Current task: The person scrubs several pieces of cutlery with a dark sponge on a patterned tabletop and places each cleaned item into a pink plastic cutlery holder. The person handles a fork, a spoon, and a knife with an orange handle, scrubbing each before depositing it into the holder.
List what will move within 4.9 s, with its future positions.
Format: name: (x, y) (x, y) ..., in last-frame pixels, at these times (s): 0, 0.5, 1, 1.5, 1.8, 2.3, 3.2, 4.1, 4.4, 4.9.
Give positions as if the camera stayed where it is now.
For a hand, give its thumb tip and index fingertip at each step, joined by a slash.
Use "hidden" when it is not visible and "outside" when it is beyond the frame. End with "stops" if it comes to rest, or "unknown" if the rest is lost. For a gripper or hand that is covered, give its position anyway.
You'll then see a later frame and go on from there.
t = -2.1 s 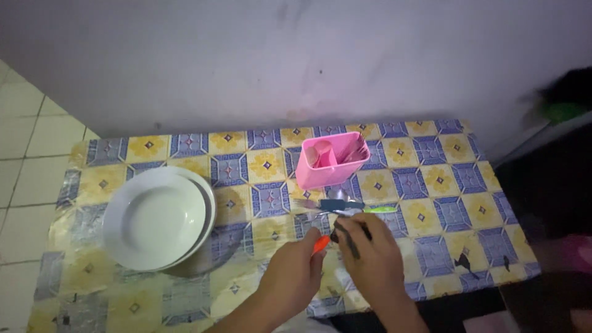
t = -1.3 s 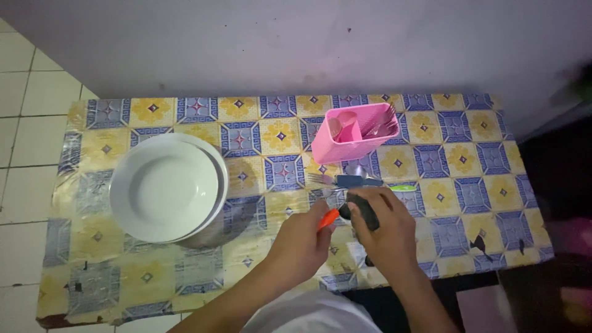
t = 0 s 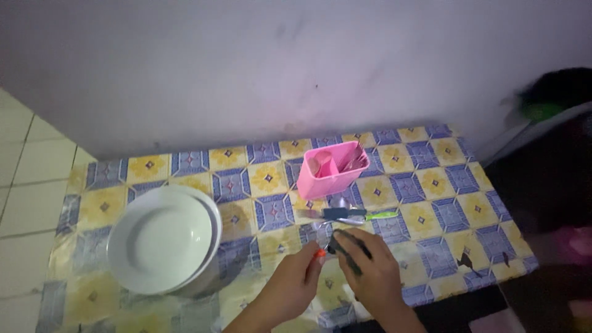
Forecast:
orange-handled metal utensil: (319, 253) (319, 246) (310, 237) (322, 237) (322, 234) (324, 232) (326, 241) (325, 258) stops
dark scrubbing cloth: (347, 251) (355, 238) (340, 254) (351, 247) (349, 259) (354, 255) (373, 241) (381, 248) (397, 264) (385, 260)
left hand: (321, 263)/(319, 262) (316, 259)/(320, 254) (309, 251)/(311, 233) (322, 250)/(325, 237) (323, 244)/(331, 223) (324, 242)/(333, 218) (328, 247)/(329, 240) (333, 265)/(333, 252) (333, 265)/(334, 252) (337, 268)/(340, 254)
right hand: (341, 259)/(337, 236) (348, 251)/(342, 231) (335, 238)/(332, 221) (345, 239)/(346, 219) (356, 227)/(346, 217) (355, 237)/(351, 223) (365, 249)/(364, 226) (370, 255)/(369, 235) (404, 242)/(401, 230) (373, 265)/(376, 240)

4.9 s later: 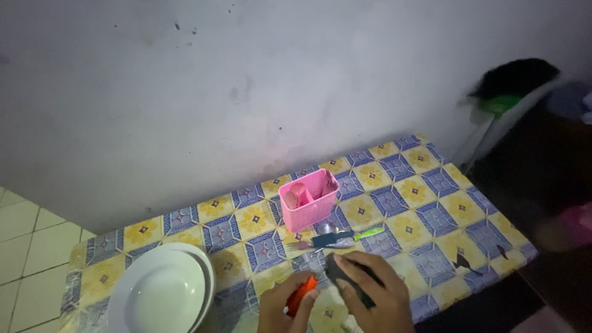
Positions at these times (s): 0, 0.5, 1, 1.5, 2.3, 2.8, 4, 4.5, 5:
orange-handled metal utensil: (302, 290) (306, 297) (311, 300) (336, 287) (342, 269) (345, 257) (362, 263) (358, 266) (352, 266)
dark scrubbing cloth: (350, 279) (360, 287) (356, 290) (376, 276) (387, 243) (394, 223) (386, 241) (387, 241) (397, 245)
left hand: (313, 297)/(314, 282) (316, 306)/(316, 288) (318, 308)/(314, 290) (338, 296)/(339, 279) (348, 276)/(350, 269) (353, 261)/(352, 252) (372, 264)/(375, 265) (369, 265)/(365, 261) (362, 271)/(353, 259)
right hand: (341, 287)/(337, 261) (354, 278)/(349, 259) (344, 291)/(339, 271) (367, 269)/(361, 259) (370, 245)/(367, 223) (373, 224)/(373, 206) (372, 240)/(379, 237) (372, 233)/(377, 223) (393, 232)/(395, 213)

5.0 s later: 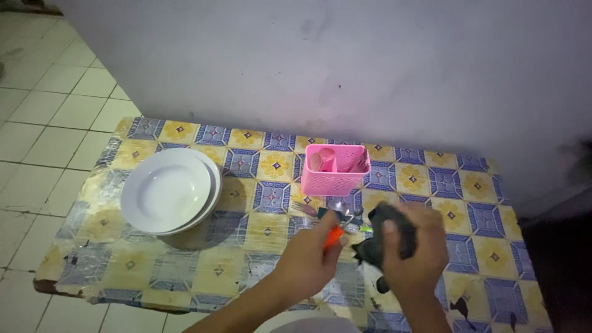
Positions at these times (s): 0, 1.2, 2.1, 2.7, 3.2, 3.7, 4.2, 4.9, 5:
orange-handled metal utensil: (333, 237) (335, 247) (330, 246) (343, 235) (338, 245) (334, 238) (334, 235) (331, 246) (331, 252)
dark scrubbing cloth: (387, 239) (379, 242) (365, 239) (395, 238) (385, 243) (379, 238) (381, 248) (382, 264) (392, 253)
left hand: (341, 245)/(338, 232) (340, 256)/(343, 244) (331, 250)/(331, 254) (348, 237)/(350, 242) (342, 253)/(345, 250) (336, 244)/(341, 242) (335, 241)/(346, 233) (335, 253)/(335, 260) (336, 258)/(342, 260)
right hand: (390, 225)/(401, 208) (368, 226)/(370, 213) (353, 227)/(359, 212) (395, 220)/(402, 212) (365, 236)/(371, 221) (362, 233)/(369, 217) (361, 242)/(369, 230) (364, 251)/(376, 236) (384, 233)/(397, 220)

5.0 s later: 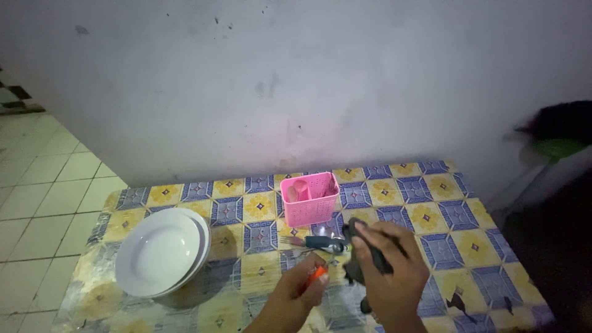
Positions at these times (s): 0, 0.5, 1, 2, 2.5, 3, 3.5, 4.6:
orange-handled metal utensil: (317, 273) (292, 272) (276, 278) (282, 259) (277, 262) (273, 266) (276, 266) (277, 272)
dark scrubbing cloth: (365, 259) (338, 256) (325, 260) (320, 272) (299, 262) (295, 260) (291, 269) (297, 267)
left hand: (322, 277)/(329, 278) (299, 279)/(304, 273) (286, 281)/(288, 275) (290, 265)/(295, 262) (273, 268)/(283, 273) (268, 272)/(281, 269) (274, 278)/(283, 265) (272, 288)/(279, 269)
right hand: (356, 243)/(363, 229) (325, 247)/(330, 230) (317, 249)/(320, 234) (316, 268)/(323, 253) (290, 265)/(290, 242) (289, 261)/(290, 242) (289, 268)/(287, 252) (291, 265)/(292, 249)

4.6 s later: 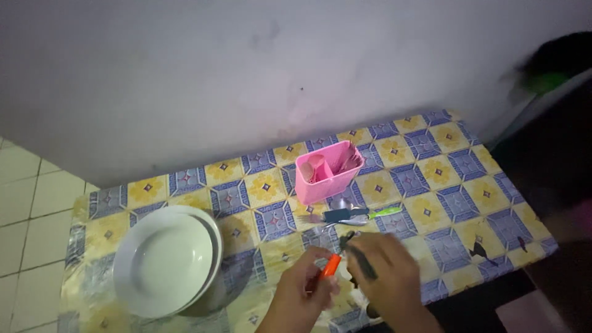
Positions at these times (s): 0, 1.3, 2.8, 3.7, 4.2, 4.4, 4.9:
orange-handled metal utensil: (330, 266) (330, 259) (328, 247) (358, 230) (353, 239) (352, 229) (351, 225)
dark scrubbing cloth: (361, 262) (366, 265) (354, 277) (362, 258) (374, 242) (366, 253) (350, 262)
left hand: (329, 284)/(332, 262) (333, 271)/(335, 257) (323, 245)/(335, 236) (343, 261)/(345, 263) (341, 244)/(348, 270) (337, 240)/(341, 274) (329, 235)/(339, 272)
right hand: (351, 259)/(352, 243) (353, 264)/(358, 247) (377, 237)/(372, 228) (344, 253)/(351, 236) (361, 233)/(368, 220) (356, 242)/(358, 231) (341, 259)/(338, 240)

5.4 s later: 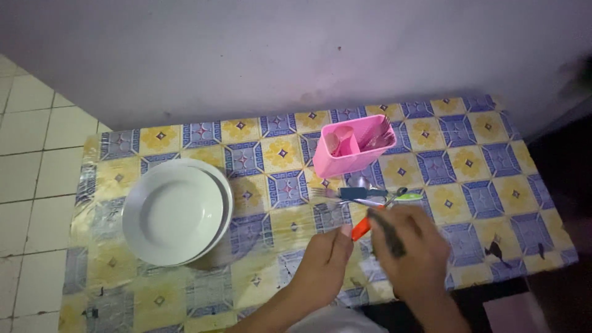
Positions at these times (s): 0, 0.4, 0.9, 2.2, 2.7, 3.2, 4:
dark scrubbing cloth: (388, 234) (368, 260) (399, 259) (363, 259) (376, 255) (385, 266) (392, 252)
left hand: (345, 230)/(346, 261) (339, 231)/(342, 266) (349, 252)/(348, 255) (329, 263)/(338, 246) (335, 263)/(335, 256) (340, 261)/(344, 258) (343, 257)/(347, 266)
right hand: (374, 229)/(377, 211) (357, 258)/(358, 241) (422, 222)/(439, 200) (352, 257)/(347, 238) (359, 246)/(358, 231) (407, 218)/(394, 206) (380, 244)/(383, 229)

